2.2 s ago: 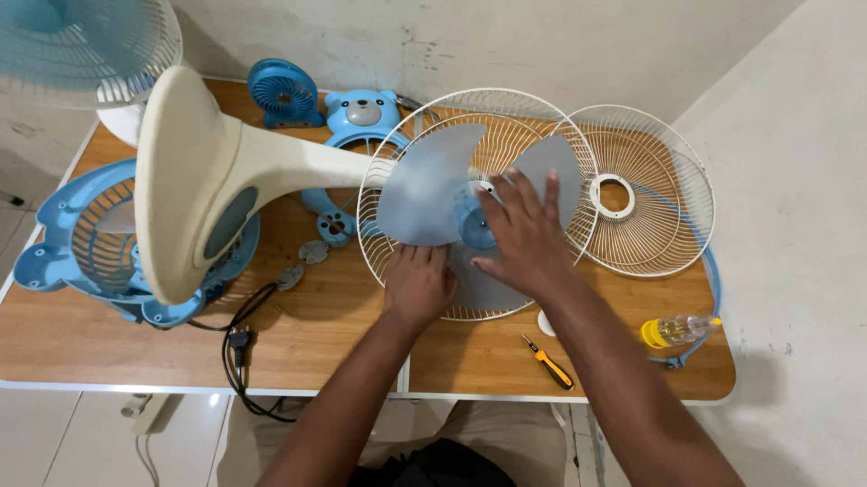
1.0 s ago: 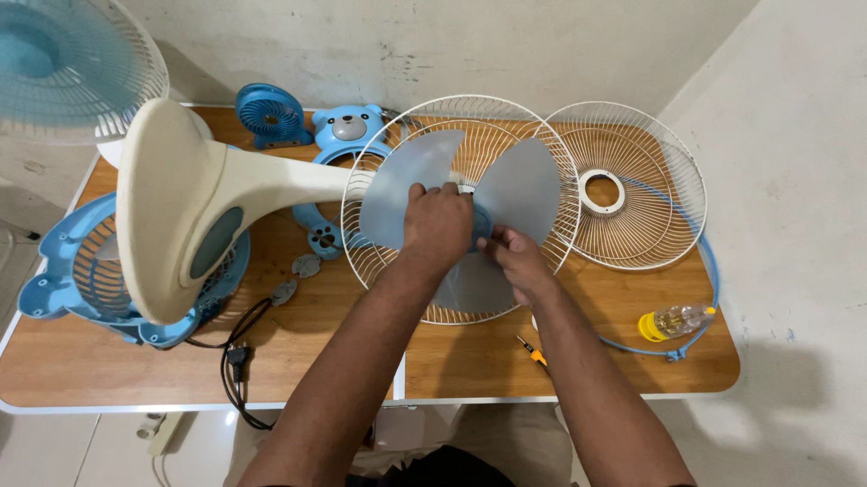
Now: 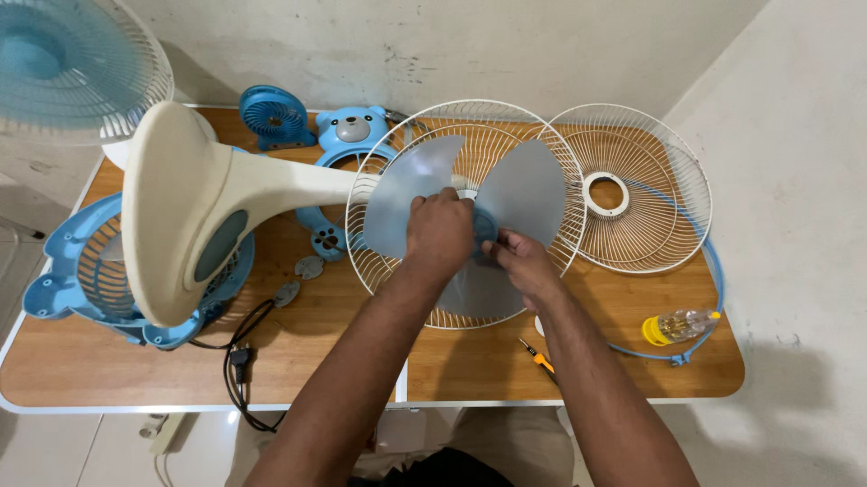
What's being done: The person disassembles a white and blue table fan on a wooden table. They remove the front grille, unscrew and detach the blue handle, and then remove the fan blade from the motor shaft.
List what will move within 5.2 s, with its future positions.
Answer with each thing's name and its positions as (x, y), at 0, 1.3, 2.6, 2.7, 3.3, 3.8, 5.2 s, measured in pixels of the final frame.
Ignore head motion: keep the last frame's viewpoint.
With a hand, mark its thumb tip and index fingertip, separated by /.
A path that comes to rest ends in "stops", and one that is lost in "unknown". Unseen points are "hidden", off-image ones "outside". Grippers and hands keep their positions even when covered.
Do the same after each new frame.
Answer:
left hand: (468, 233)/(464, 217) (471, 238)/(455, 219) (463, 244)/(457, 220) (465, 244)/(455, 223) (476, 251)/(439, 239) (476, 246)/(442, 231) (488, 290)/(453, 247)
right hand: (483, 242)/(477, 236) (485, 244)/(478, 237) (498, 264)/(496, 260) (496, 266)/(493, 260) (510, 243)/(516, 227) (511, 252)/(522, 241) (501, 217)/(488, 182)

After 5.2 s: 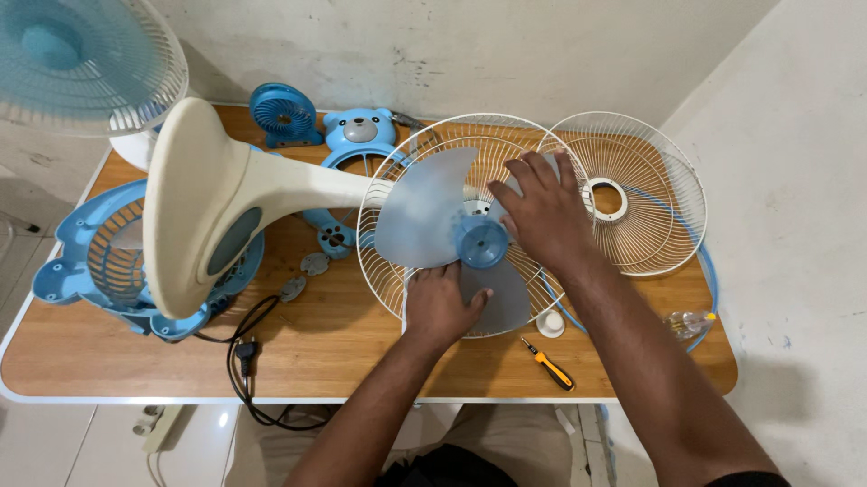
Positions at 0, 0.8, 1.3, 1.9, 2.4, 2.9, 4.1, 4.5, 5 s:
left hand: (490, 294)/(456, 250) (471, 277)/(455, 226) (475, 269)/(451, 222) (472, 259)/(445, 211) (463, 300)/(443, 271) (451, 288)/(427, 257) (476, 258)/(468, 219) (464, 273)/(467, 222) (466, 277)/(468, 222)
right hand: (506, 222)/(495, 187) (474, 279)/(492, 218) (487, 279)/(481, 222) (483, 279)/(489, 222) (463, 285)/(511, 244) (502, 260)/(503, 212) (479, 279)/(507, 225) stops

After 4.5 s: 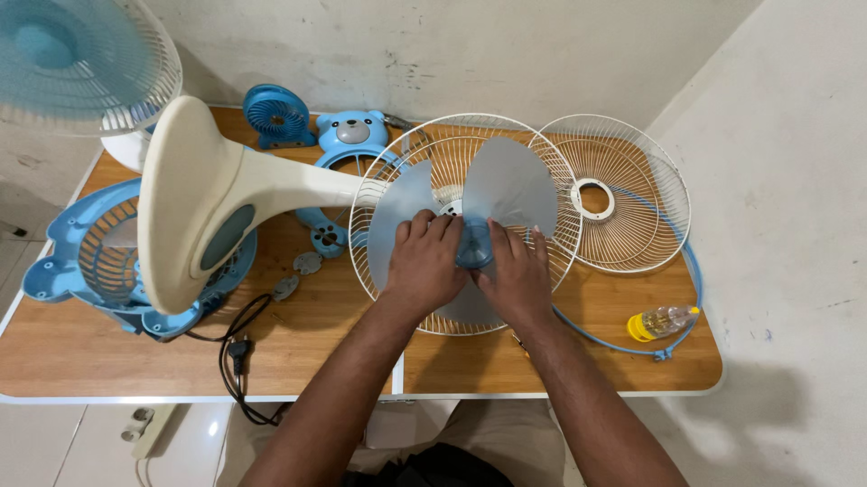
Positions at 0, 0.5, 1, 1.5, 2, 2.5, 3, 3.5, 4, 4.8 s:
translucent blue three-blade fan propeller: (471, 241) (470, 243) (561, 219) (633, 198) (650, 189) (615, 196) (600, 203) (601, 186) stops
orange and black screwdriver: (533, 353) (533, 353) (533, 353) (533, 353) (533, 353) (533, 353) (533, 353) (533, 353) (528, 336) (492, 224)
left hand: (455, 269)/(457, 219) (456, 273)/(457, 218) (445, 264)/(416, 220) (438, 274)/(424, 241) (445, 270)/(433, 239) (441, 285)/(427, 256) (435, 293)/(421, 266) (429, 301)/(417, 271) (426, 299)/(414, 273) (449, 276)/(448, 233)
right hand: (475, 278)/(492, 221) (474, 279)/(493, 221) (543, 251)/(598, 201) (621, 213)/(642, 206) (624, 202)/(669, 201) (595, 207)/(633, 206) (600, 210)/(632, 196) (538, 330)/(546, 320) (522, 337)/(526, 327) (498, 249)/(504, 243)

